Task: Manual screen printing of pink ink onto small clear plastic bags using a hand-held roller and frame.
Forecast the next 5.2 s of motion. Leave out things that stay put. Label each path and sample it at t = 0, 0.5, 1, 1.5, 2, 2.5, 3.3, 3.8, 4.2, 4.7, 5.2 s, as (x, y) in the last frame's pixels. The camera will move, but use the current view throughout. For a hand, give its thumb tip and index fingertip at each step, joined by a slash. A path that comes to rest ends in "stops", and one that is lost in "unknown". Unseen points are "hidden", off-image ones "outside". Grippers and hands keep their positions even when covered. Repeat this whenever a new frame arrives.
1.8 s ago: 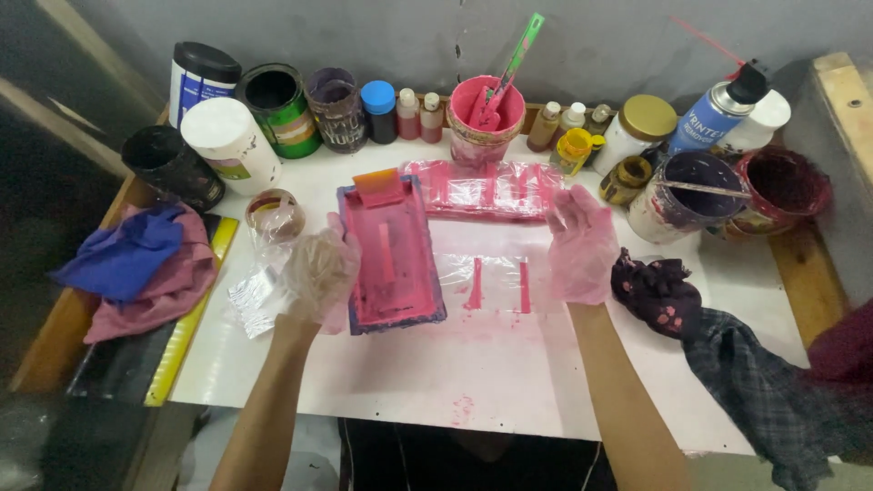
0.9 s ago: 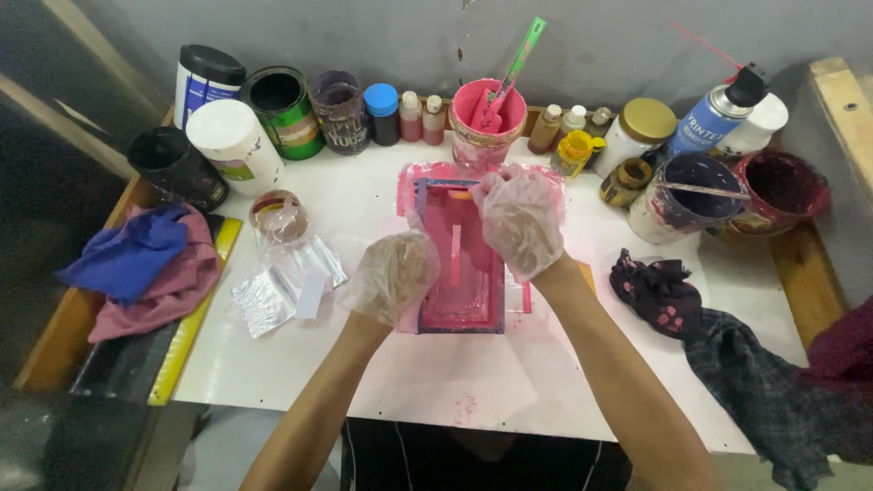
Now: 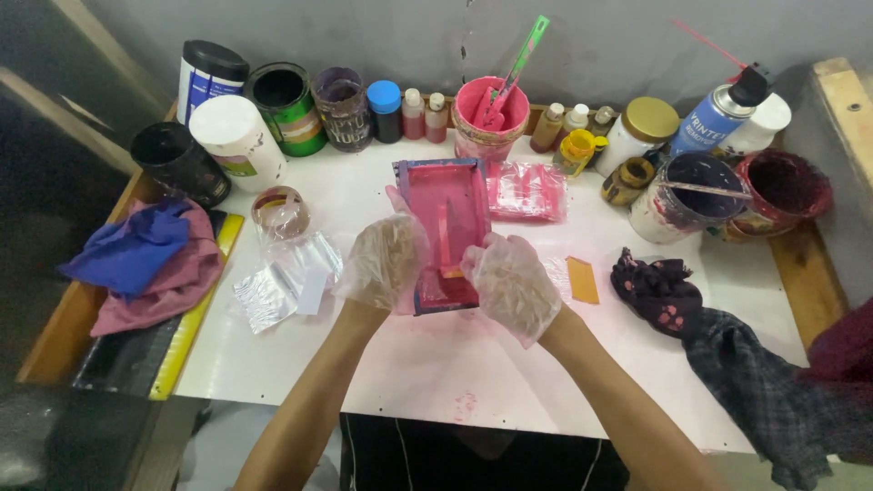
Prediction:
pink-inked screen printing frame: (446, 237) (456, 226) (504, 212) (443, 264) (429, 277) stops
small orange squeegee with pink ink: (454, 277) (468, 270) (539, 150) (457, 210) (436, 228) (434, 226) (423, 243) (418, 287) (423, 237) (420, 307) (421, 249)
left hand: (413, 238)/(399, 226) (419, 222)/(406, 212) (446, 197)/(430, 189) (399, 249)/(387, 238) (388, 265)/(377, 251) (393, 258)/(383, 245) (395, 245)/(385, 237) (394, 264)/(382, 235) (394, 243)/(390, 247) (397, 258)/(388, 240) (394, 249)/(389, 241)
right hand: (479, 283)/(474, 271) (493, 270)/(478, 263) (537, 166)/(545, 155) (461, 212)/(464, 202) (440, 232)/(445, 221) (442, 230)/(443, 223) (437, 253)/(441, 247) (436, 279)/(430, 264) (438, 239)/(441, 240) (439, 305)/(433, 310) (438, 256)/(438, 252)

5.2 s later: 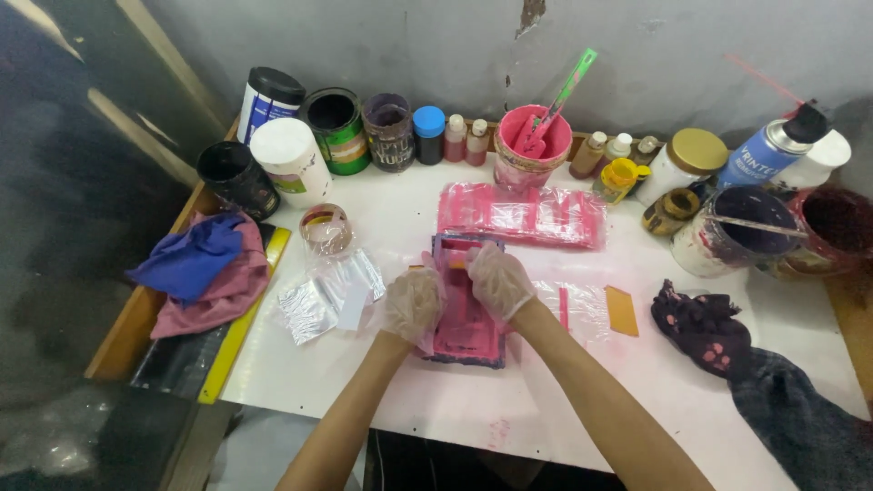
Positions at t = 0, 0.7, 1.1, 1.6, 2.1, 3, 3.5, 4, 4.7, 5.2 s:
small orange squeegee with pink ink: (460, 269) (463, 274) (464, 283) (471, 306) (470, 247) (478, 243) (478, 243) (478, 243) hidden hidden
left hand: (436, 268)/(431, 260) (440, 254)/(432, 275) (442, 276)/(435, 254) (438, 282)/(429, 256) (441, 272)/(434, 279) (433, 265)/(431, 270) (492, 246)/(498, 256) (465, 236)/(466, 240) (485, 252)/(497, 242) (512, 246)/(511, 238)
right hand: (477, 276)/(476, 273) (476, 280)/(477, 277) (478, 287)/(478, 286) (473, 314)/(466, 308) (489, 247)/(479, 242) (532, 217)/(510, 202) (572, 231)/(522, 206) (561, 233)/(519, 211) (520, 261)/(497, 235) (517, 274)/(485, 248)

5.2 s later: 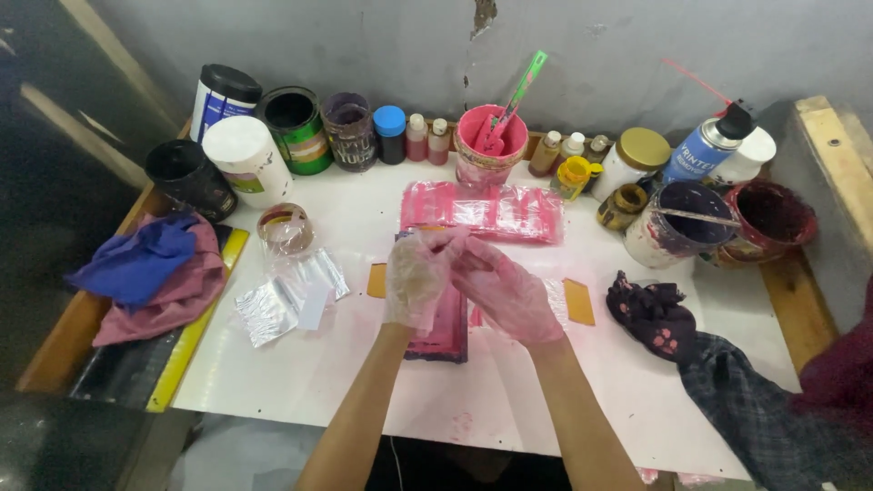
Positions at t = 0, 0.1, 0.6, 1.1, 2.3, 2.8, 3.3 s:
left hand: (469, 238)/(468, 231) (464, 233)/(467, 235) (489, 251)/(490, 243) (460, 227)/(463, 223) (470, 218)/(476, 240) (435, 201)/(456, 210) (394, 171)/(421, 166)
right hand: (474, 265)/(442, 240) (466, 276)/(428, 255) (440, 301)/(425, 247) (527, 272)/(455, 240) (494, 262)/(466, 236) (457, 292)/(452, 241) (431, 305)/(432, 262)

